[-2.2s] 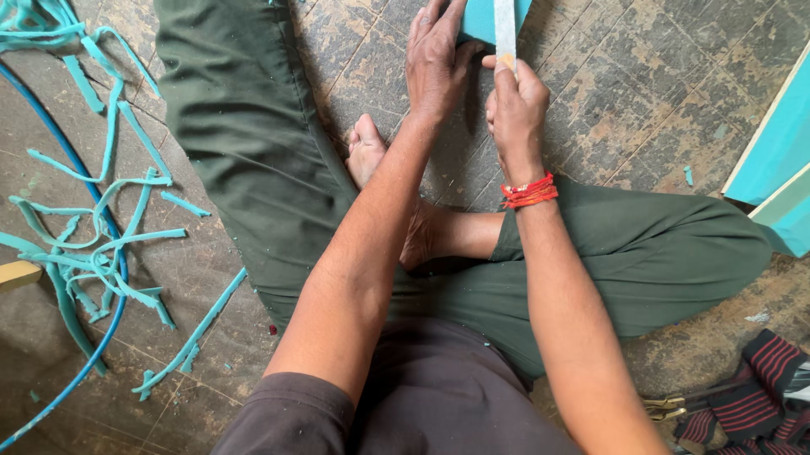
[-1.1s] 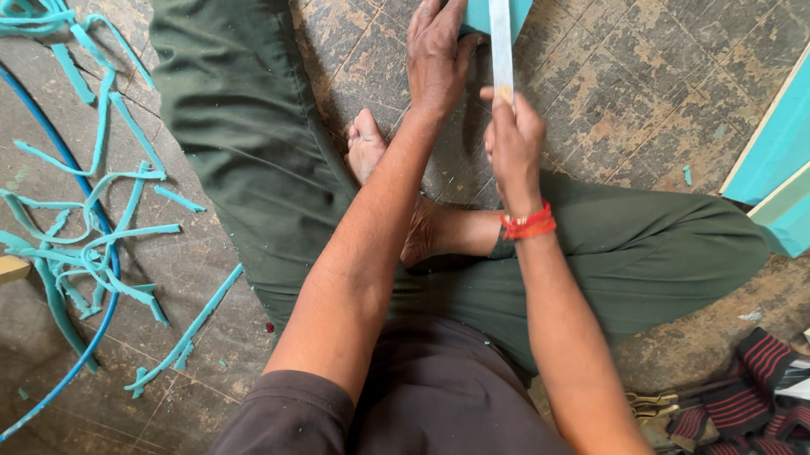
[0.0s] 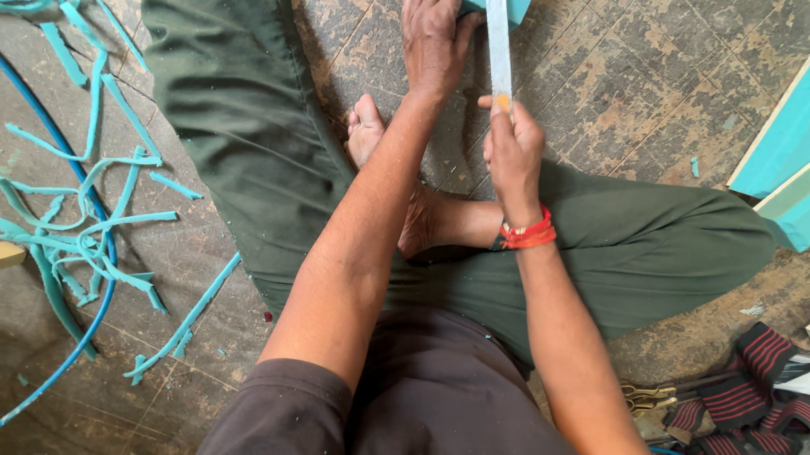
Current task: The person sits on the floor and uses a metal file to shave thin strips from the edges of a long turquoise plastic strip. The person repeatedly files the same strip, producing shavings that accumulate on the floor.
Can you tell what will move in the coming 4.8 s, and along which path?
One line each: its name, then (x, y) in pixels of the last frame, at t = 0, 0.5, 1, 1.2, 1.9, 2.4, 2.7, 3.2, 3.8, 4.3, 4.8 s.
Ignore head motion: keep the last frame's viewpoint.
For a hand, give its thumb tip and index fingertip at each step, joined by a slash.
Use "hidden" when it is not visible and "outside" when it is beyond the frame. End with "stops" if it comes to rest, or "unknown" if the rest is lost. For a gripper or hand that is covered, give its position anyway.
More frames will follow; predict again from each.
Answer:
long metal blade with yellow handle: (499, 51) (493, 52) (490, 58) (488, 47) (481, 86) (463, 119) (466, 107) (542, 122) (558, 118) (558, 77) outside
long turquoise foam-covered plank: (513, 8) (506, 10) (507, 14) (510, 11) outside outside outside outside (550, 22) (583, 52) (575, 56)
left hand: (476, 16)/(462, 4) (471, 13)/outside (469, 14)/(461, 0) (468, 15)/outside outside outside outside outside outside (458, 9)/outside (503, 20)/outside
right hand: (498, 102)/(479, 101) (493, 106)/(476, 105) (491, 115)/(474, 113) (489, 101)/(472, 100) (480, 141)/(467, 137) (480, 197)/(462, 194) (484, 190)/(462, 184) (528, 209)/(510, 191) (542, 199)/(521, 184) (536, 166)/(525, 143) (511, 24)/outside

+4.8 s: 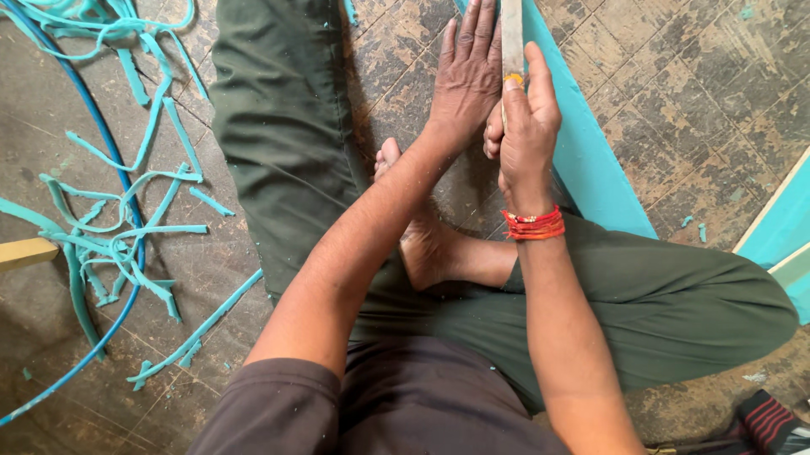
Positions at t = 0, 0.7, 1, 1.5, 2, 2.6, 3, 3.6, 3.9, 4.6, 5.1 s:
long metal blade with yellow handle: (513, 38) (499, 34) (497, 42) (493, 37) (490, 31) (479, 43) (472, 43) (465, 29) (468, 35) (372, 126) (450, 152)
long turquoise foam-covered plank: (572, 126) (566, 123) (564, 121) (566, 115) (564, 109) (558, 94) (553, 91) (558, 91) (560, 93) (561, 98) (547, 106)
short turquoise foam offcut: hidden hidden hidden hidden hidden hidden hidden hidden hidden (345, 47) (431, 52)
left hand: (509, 69)/(498, 8) (501, 68)/(495, 11) (500, 65)/(493, 8) (503, 60)/(492, 3) (511, 57)/outside (527, 53)/outside (526, 52)/outside (527, 54)/outside (528, 56)/outside (509, 57)/outside (395, 91)/(399, 96)
right hand: (514, 82)/(529, 45) (497, 76)/(515, 36) (495, 91)/(513, 52) (490, 88)/(508, 45) (484, 82)/(503, 37) (480, 104)/(496, 57) (473, 104)/(488, 57) (466, 90)/(479, 42) (469, 97)/(483, 50) (446, 234)/(442, 176) (498, 242)/(497, 192)

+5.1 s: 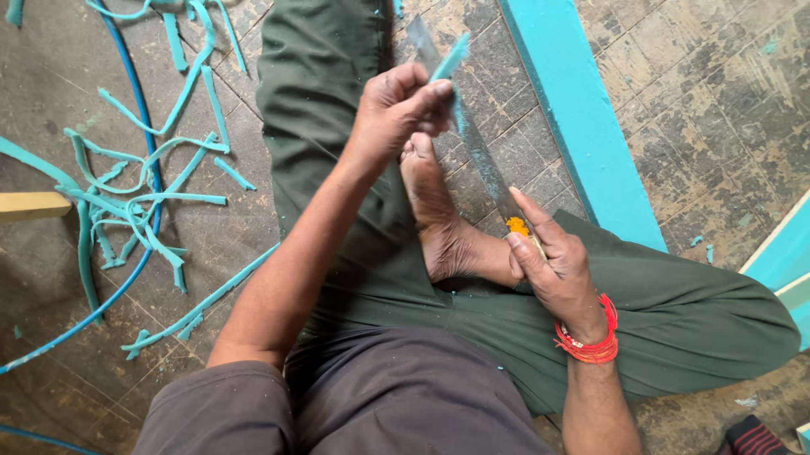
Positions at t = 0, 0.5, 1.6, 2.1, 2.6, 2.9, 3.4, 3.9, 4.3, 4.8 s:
long metal blade with yellow handle: (477, 145) (674, 52) outside outside outside outside outside outside outside outside
long turquoise foam-covered plank: (580, 114) (580, 114) (603, 18) outside outside stops
short turquoise foam offcut: (449, 61) (139, 54) (143, 19) stops
left hand: (432, 81)/(433, 87) (438, 116)/(427, 74) (576, 44)/outside outside outside outside outside outside stops
right hand: (514, 236)/(517, 189) (640, 126)/(655, 105) (615, 31)/(637, 7) outside outside outside outside outside outside outside

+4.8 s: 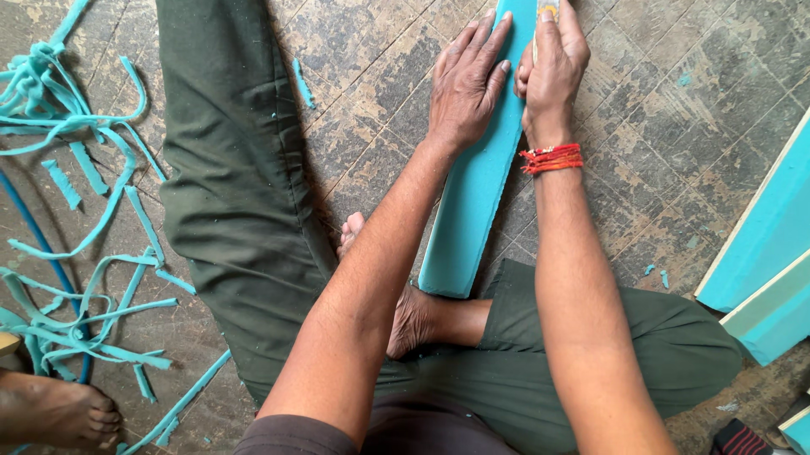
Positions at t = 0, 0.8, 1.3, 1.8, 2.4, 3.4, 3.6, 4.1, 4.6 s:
long metal blade with yellow handle: (548, 6) (543, 16) (537, 30) (534, 41) (530, 59) (521, 82) (521, 76) (518, 82) (521, 96)
long turquoise foam-covered plank: (495, 136) (493, 138) (491, 142) (489, 145) (488, 146) (484, 151) stops
left hand: (505, 68)/(501, 20) (506, 66)/(500, 17) (507, 67)/(504, 20) (506, 66)/(503, 21) (501, 61)/(493, 21) (499, 59)/(493, 45) unknown
right hand: (549, 16)/outside (538, 33)/(539, 1) (532, 48)/(531, 18) (527, 66)/(525, 38) (524, 97)/(521, 67) (516, 121)/(515, 93) (516, 106)/(510, 82) (513, 116)/(509, 91) (516, 139)/(518, 113)

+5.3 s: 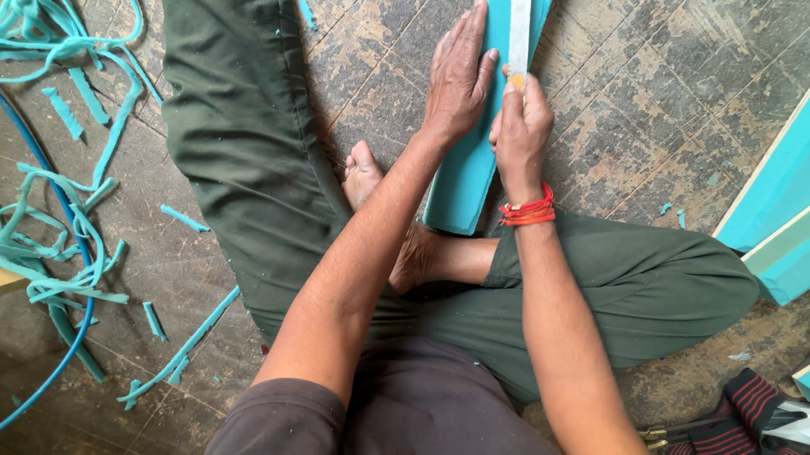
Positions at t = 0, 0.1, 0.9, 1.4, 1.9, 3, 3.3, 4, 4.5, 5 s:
long metal blade with yellow handle: (519, 38) (521, 31) (512, 56) (511, 62) (506, 68) (532, 16) (525, 34) (517, 38) (511, 46) (509, 46)
long turquoise foam-covered plank: (491, 95) (491, 95) (487, 101) (487, 101) (485, 99) (500, 61) (499, 60) (493, 62) stops
left hand: (494, 54)/(479, 4) (493, 54)/(478, 5) (492, 51)/(481, 10) (490, 47)/(483, 14) (490, 42)/(485, 13) (502, 34)/outside (500, 36)/outside (492, 33)/outside (491, 26)/outside (492, 25)/(484, 3)
right hand: (515, 79)/(501, 67) (516, 62)/(501, 53) (507, 100)/(495, 86) (507, 104)/(493, 91) (501, 118)/(489, 102) (527, 37)/(509, 25) (517, 79)/(504, 66) (513, 76)/(498, 64) (506, 96)/(492, 84) (503, 90)/(490, 78)

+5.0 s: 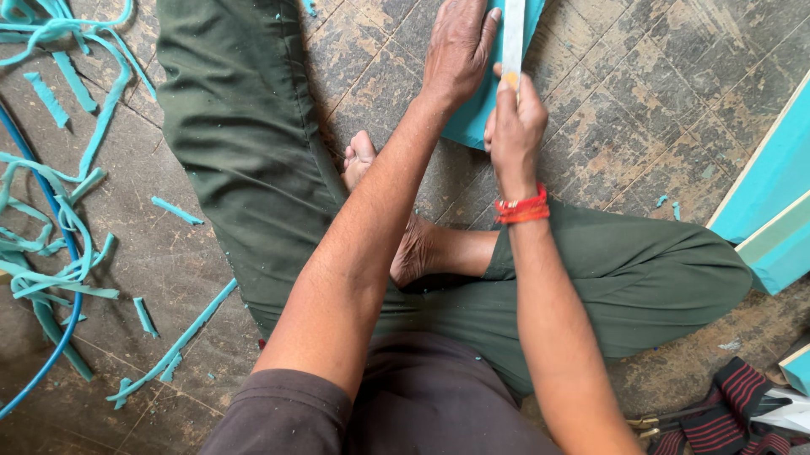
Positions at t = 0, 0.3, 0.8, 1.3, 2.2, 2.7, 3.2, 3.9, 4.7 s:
long metal blade with yellow handle: (513, 37) (516, 25) (509, 45) (519, 22) (514, 13) (510, 22) (506, 29) (497, 58) (498, 58)
long turquoise foam-covered plank: (494, 53) (492, 55) (492, 56) (489, 45) (488, 33) (486, 36) (484, 38) (481, 50) (480, 53)
left hand: (495, 15)/outside (497, 14)/outside (488, 21)/outside (475, 123)/(474, 29) (480, 103)/(474, 17) (479, 100)/(473, 14) (479, 100)/(473, 13) (485, 98)/(472, 17) (476, 87)/(463, 23)
right hand: (506, 82)/(493, 69) (513, 54)/(496, 43) (504, 90)/(490, 77) (516, 43)/(498, 38) (512, 38)/(493, 31) (508, 48)/(489, 41) (504, 57)/(485, 50) (494, 103)/(476, 97) (495, 88)/(476, 83)

